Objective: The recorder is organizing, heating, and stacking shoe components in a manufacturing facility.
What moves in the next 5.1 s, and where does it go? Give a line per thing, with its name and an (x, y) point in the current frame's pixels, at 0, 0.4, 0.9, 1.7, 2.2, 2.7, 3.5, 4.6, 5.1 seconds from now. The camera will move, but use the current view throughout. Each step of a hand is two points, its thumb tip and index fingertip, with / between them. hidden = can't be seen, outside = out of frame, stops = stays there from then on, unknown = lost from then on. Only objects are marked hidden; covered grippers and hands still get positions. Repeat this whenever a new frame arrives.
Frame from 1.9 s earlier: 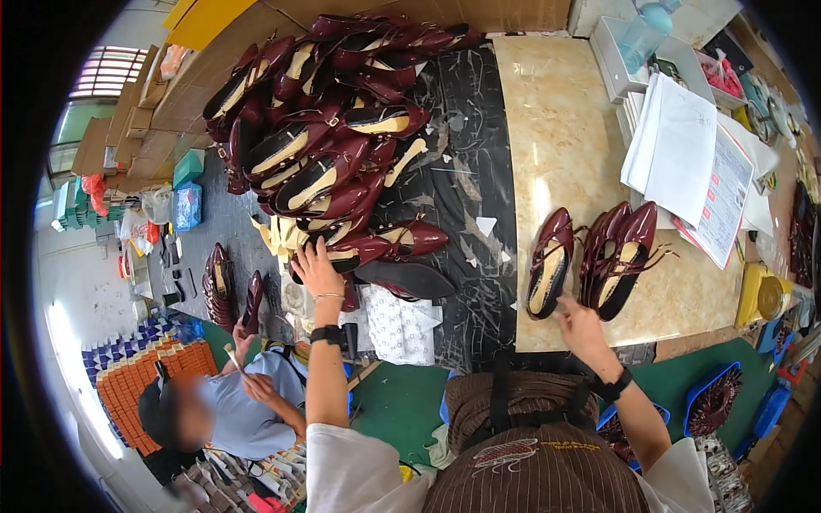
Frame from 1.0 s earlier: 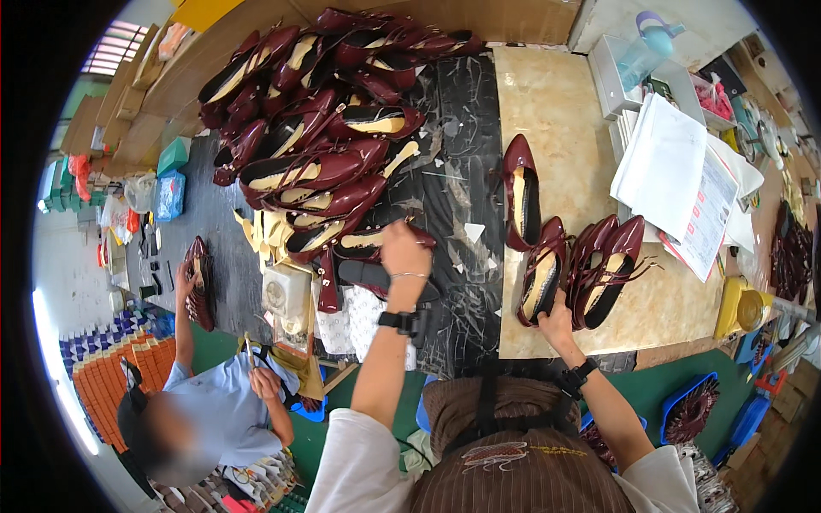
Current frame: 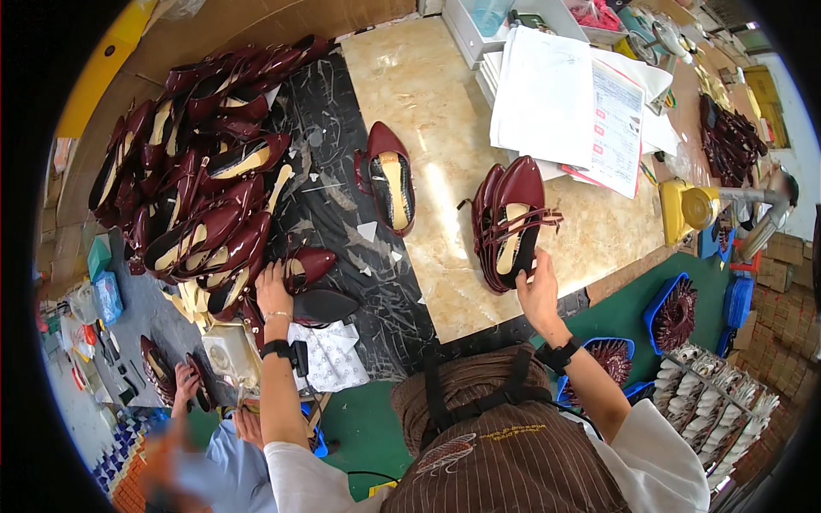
burgundy strapped flat shoe: (518, 221) (534, 222) (565, 229) (557, 232) stops
small nested stack of burgundy shoes: (505, 228) (516, 227) (548, 233) (539, 233) stops
burgundy strapped flat shoe: (298, 271) (299, 275) (296, 272) (341, 268) (380, 258) (421, 264) (428, 260) (450, 248) (454, 257)
burgundy strapped flat shoe: hidden hidden hidden hidden hidden hidden (285, 86) (286, 111) (315, 145)
left hand: (280, 288)/(276, 261) (289, 275)/(285, 262) (304, 273)/(304, 260) (294, 297)/(288, 272) (235, 163)/(233, 158) (270, 122)/(259, 107) (271, 126)/(261, 105) (274, 131)/(272, 130) (342, 190)/(330, 184)
right hand: (524, 275)/(533, 250) (521, 274)/(519, 264) (559, 273)/(563, 257) (388, 302)/(412, 263) (443, 289)/(433, 273) (477, 300)/(469, 284) (471, 310)/(468, 292) (482, 300)/(479, 285) (482, 302)/(479, 286)

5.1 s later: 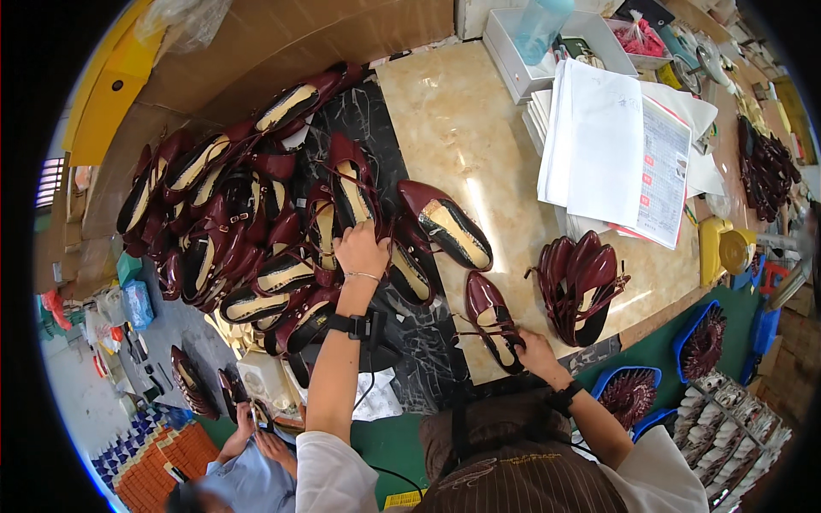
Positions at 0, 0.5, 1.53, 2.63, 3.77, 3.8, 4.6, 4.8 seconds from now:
burgundy strapped flat shoe: (494, 322) (506, 321) (487, 333) (483, 341) hidden hidden hidden hidden
burgundy strapped flat shoe: (353, 190) (420, 297) (495, 308) (489, 319) hidden hidden hidden hidden
burgundy strapped flat shoe: hidden hidden hidden (290, 276) (468, 321) (481, 318) (449, 346) hidden
left hand: (382, 236)/(370, 230) (459, 353)/(448, 362) (301, 300)/(300, 293) (362, 324)/(344, 319) (504, 367)/(498, 364) (503, 365)/(499, 362) (183, 317)/(182, 314) (164, 304)/(177, 295)
right hand: (516, 346)/(514, 330) (534, 345)/(532, 335) (511, 344)/(520, 341) (472, 334)/(459, 314) (524, 340)/(527, 340) (530, 337)/(530, 338) (300, 201)/(310, 179) (226, 215)/(245, 186)

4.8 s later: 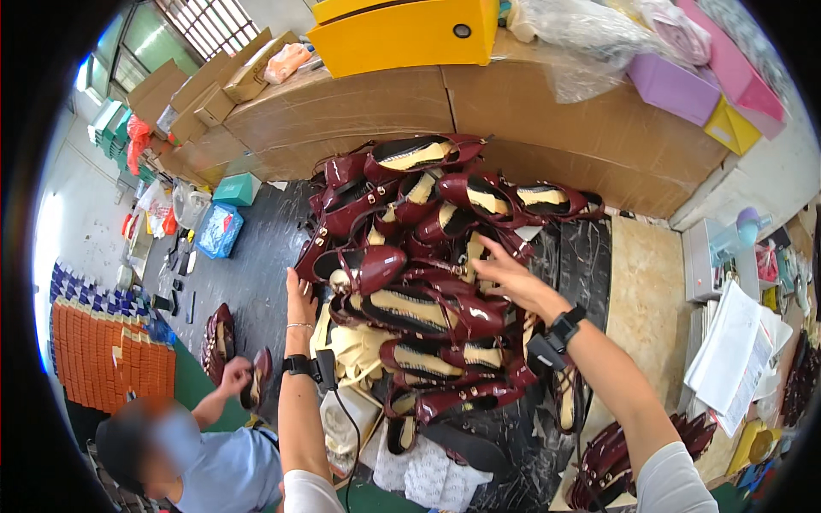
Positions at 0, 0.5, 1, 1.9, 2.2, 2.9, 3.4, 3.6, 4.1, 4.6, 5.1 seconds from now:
loose bunch of burgundy shoes: (398, 218) (398, 227) (418, 233) (511, 287) (511, 287) hidden hidden hidden hidden hidden hidden
loose bunch of burgundy shoes: hidden hidden hidden (486, 224) (477, 230) (551, 267) (607, 303) (618, 325) stops
burgundy strapped flat shoe: hidden hidden hidden hidden hidden hidden hidden hidden (582, 390) (582, 390) (573, 405)
burgundy strapped flat shoe: hidden hidden hidden hidden hidden hidden hidden hidden hidden (542, 436) (520, 416)
left hand: (291, 269)/(301, 269) (306, 240)/(328, 239) (333, 275)/(346, 266) (577, 360)/(577, 347) (423, 229)/(411, 223) (508, 283)/(511, 277) (542, 262)/(538, 264) (456, 278)/(450, 260) (459, 302)/(446, 285) (436, 206)/(428, 218) (560, 482)/(556, 479)
right hand: (479, 263)/(487, 244) (433, 274)/(443, 226) (442, 291)/(445, 248) (647, 295)/(657, 260) (512, 248)/(503, 183) (613, 287)/(619, 260) (694, 351)/(690, 316) (697, 345)/(692, 309) (681, 413)/(679, 395) (676, 510)/(683, 495) (600, 512)/(602, 495)

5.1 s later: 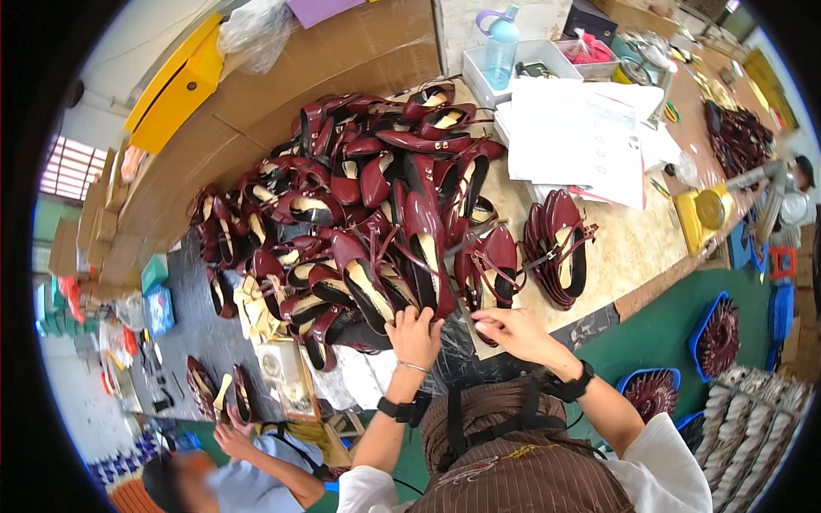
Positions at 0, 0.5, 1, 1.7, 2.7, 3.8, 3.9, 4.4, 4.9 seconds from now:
burgundy strapped flat shoe: (426, 254) (426, 255) (508, 274) (494, 251) hidden hidden hidden hidden hidden
burgundy strapped flat shoe: (363, 280) (377, 290) (371, 297) (471, 304) (482, 280) hidden hidden hidden hidden
burgundy strapped flat shoe: hidden hidden (407, 305) (407, 305) (382, 289) (436, 280) (424, 282) hidden hidden
long nested stack of burgundy shoes: (488, 276) (488, 276) (499, 281) (491, 276) (484, 286) (450, 279) (442, 286) (589, 328) (708, 327)
left hand: (438, 320)/(429, 318) (403, 331)/(380, 322) (370, 333)/(361, 318) (462, 330)/(456, 322) (399, 311)/(392, 305) (466, 325)/(462, 308) (460, 332)/(457, 312) (564, 358)/(573, 346) (688, 338)/(693, 339)
right hand: (479, 327)/(478, 311) (467, 294)/(463, 283) (522, 310)/(523, 301) (518, 311)/(519, 297) (514, 319)/(518, 291) (495, 297)/(485, 303) (498, 304)/(485, 310) (661, 369)/(656, 331) (736, 369)/(734, 348)

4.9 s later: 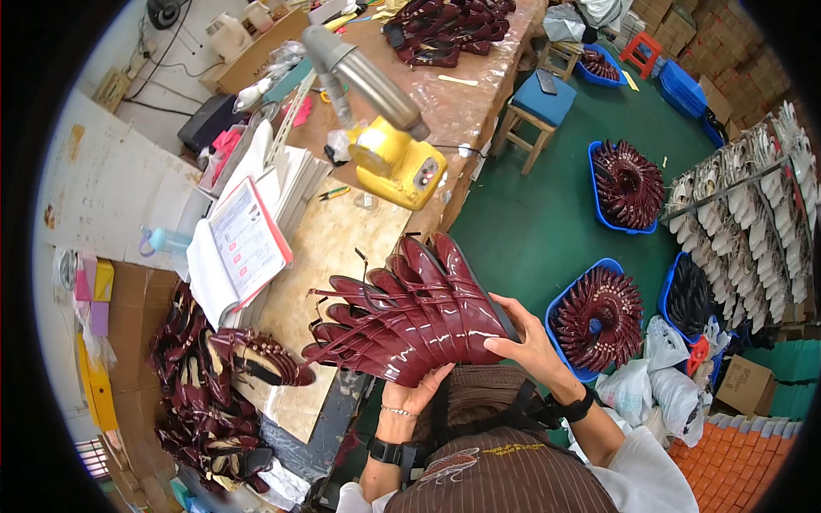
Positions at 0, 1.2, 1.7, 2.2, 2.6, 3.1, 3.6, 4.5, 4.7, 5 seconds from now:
long nested stack of burgundy shoes: (410, 314) (432, 227) (451, 205) (465, 182) (476, 170) (469, 173) (457, 189) (426, 226) (422, 235) (430, 225)
left hand: (395, 347)/(421, 332) (439, 259)/(453, 240) (462, 233)/(473, 217) (473, 201)/(484, 189) (485, 187)/(496, 179) (477, 190)/(487, 182) (466, 204)/(476, 193) (434, 251)/(443, 233) (433, 261)/(440, 245) (440, 245)/(450, 229)
right hand: (482, 343)/(488, 296) (470, 190)/(468, 174) (498, 165)/(490, 153) (520, 148)/(512, 141) (537, 142)/(532, 139) (533, 147)/(528, 143) (520, 157)/(514, 149) (477, 188)/(466, 171) (470, 196)/(459, 179) (484, 185)/(476, 170)

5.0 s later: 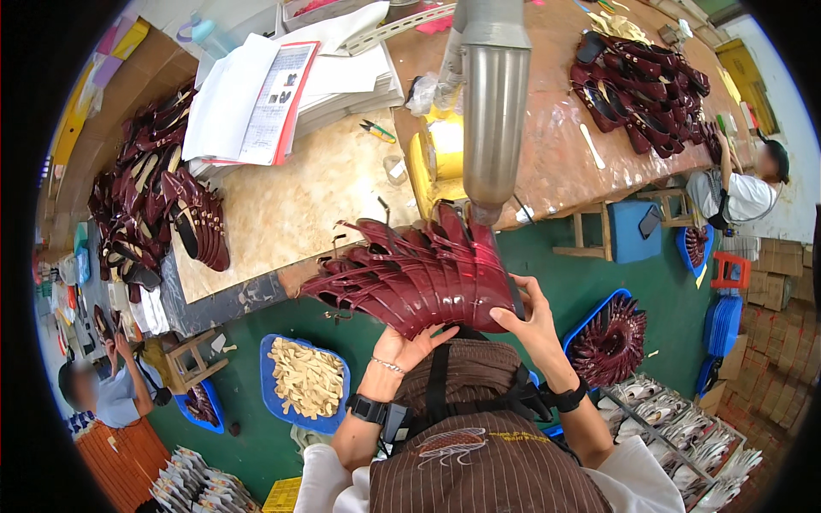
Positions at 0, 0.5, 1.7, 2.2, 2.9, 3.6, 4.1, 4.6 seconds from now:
long nested stack of burgundy shoes: (417, 278) (490, 270) (423, 278) (355, 321) (399, 365) (545, 426) (524, 463) (517, 503)
left hand: (408, 299)/(433, 290) (475, 287)/(495, 288) (412, 298)/(438, 290) (360, 348)/(374, 329) unknown
right hand: (492, 312)/(507, 278) (555, 328)/(567, 308) (502, 315)/(512, 284) (448, 361)/(448, 298) (498, 429)/(520, 307) (493, 477)/(541, 411) outside/(477, 498) outside/(497, 509)

